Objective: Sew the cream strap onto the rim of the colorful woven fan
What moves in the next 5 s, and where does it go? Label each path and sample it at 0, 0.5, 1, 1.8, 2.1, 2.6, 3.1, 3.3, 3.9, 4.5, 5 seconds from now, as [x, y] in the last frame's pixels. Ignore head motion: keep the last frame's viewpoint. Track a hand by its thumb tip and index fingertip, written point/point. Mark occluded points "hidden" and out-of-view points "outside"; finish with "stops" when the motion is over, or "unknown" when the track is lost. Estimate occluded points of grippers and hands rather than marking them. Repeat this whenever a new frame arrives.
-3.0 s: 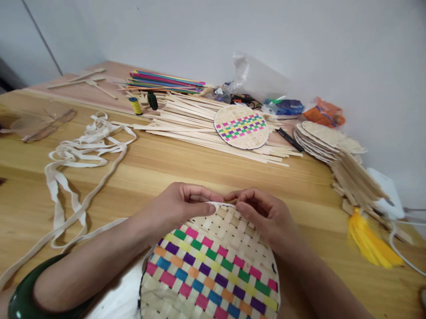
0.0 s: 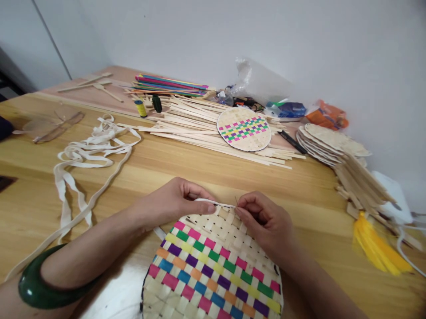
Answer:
colorful woven round fan: [212, 270] [211, 271] [211, 273] [212, 274] [212, 274] [211, 271] [211, 270] [211, 271] [209, 270] [212, 271] [215, 278]
left hand: [219, 209]/[220, 211] [222, 206]/[213, 215] [223, 209]/[215, 216] [222, 199]/[212, 218] [223, 204]/[209, 220] [220, 212]/[216, 217] unknown
right hand: [237, 209]/[240, 212] [237, 209]/[240, 213] [234, 213]/[236, 216] [235, 213]/[237, 215] [235, 212]/[236, 215] [236, 212]/[237, 214] [238, 211]/[239, 214] [237, 211]/[238, 213] [237, 213]/[237, 216] [246, 198]/[247, 205] [237, 202]/[238, 205]

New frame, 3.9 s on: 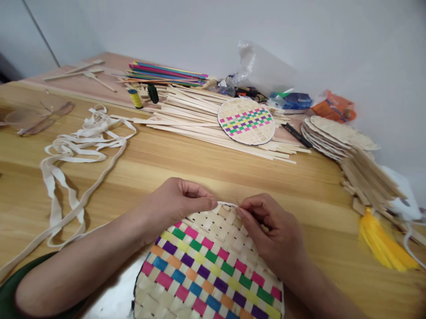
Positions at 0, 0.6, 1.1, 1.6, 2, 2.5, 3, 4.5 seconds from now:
colorful woven round fan: [210, 270] [213, 271] [217, 280] [209, 287] [226, 309] [205, 274] [185, 303] [185, 303]
long cream strap: [83, 157] [82, 157] [83, 156] [80, 155] [84, 146] [81, 163] stops
threaded sewing needle: [238, 203] [242, 200] [238, 202] [235, 207] [297, 193] hidden outside outside
left hand: [225, 203]/[217, 209] [226, 210]/[221, 217] [233, 218]/[230, 224] [230, 225]/[230, 228] [255, 217]/[243, 225] outside outside outside
right hand: [240, 211]/[239, 214] [249, 195]/[250, 202] [240, 199]/[240, 202] [236, 204]/[237, 207] [303, 186]/[300, 189] unknown

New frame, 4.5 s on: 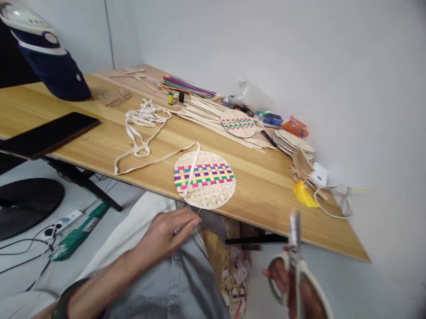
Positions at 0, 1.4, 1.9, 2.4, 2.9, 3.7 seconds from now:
threaded sewing needle: [199, 212] hidden hidden hidden [193, 222] hidden
white-handled scissors: [296, 266] [214, 239] [207, 236] [207, 237] [222, 231] [299, 203]
left hand: [197, 222]/[204, 225] [192, 232]/[201, 234] [188, 230]/[196, 233] [188, 231]/[196, 235] [189, 236]/[198, 239] [234, 222]/[229, 239]
right hand: [298, 279]/[280, 256] [230, 244]/[205, 240] [220, 233]/[197, 245] [216, 233]/[200, 245] [213, 260]/[211, 228] [285, 207]/[279, 205]

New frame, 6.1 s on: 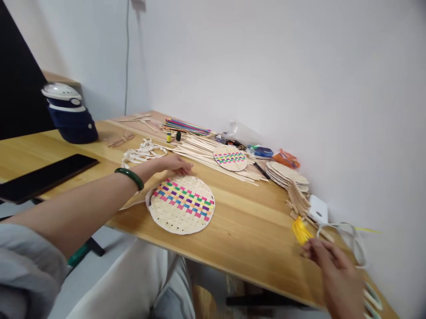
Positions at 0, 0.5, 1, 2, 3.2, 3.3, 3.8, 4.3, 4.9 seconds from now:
left hand: [193, 168]/[187, 170] [174, 161]/[175, 161] [173, 158]/[173, 157] [196, 156]/[198, 157] [205, 174]/[205, 180] [206, 175]/[205, 180] [204, 177]/[202, 185] [201, 172]/[199, 177] [202, 178]/[205, 181]
right hand: [313, 240]/[312, 243] [212, 173]/[214, 176] [216, 176]/[216, 178] [212, 175]/[213, 178] [208, 171]/[208, 174] stops

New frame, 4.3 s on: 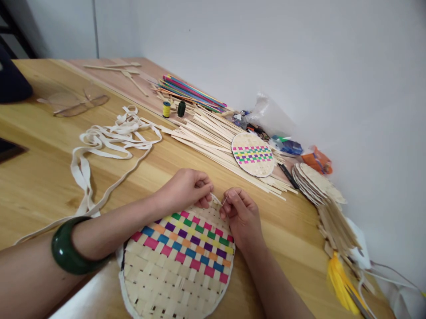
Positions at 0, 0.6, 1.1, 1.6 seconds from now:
left hand: [215, 186]/[212, 195] [217, 200]/[221, 202] [221, 205]/[223, 210] [214, 203]/[214, 212]

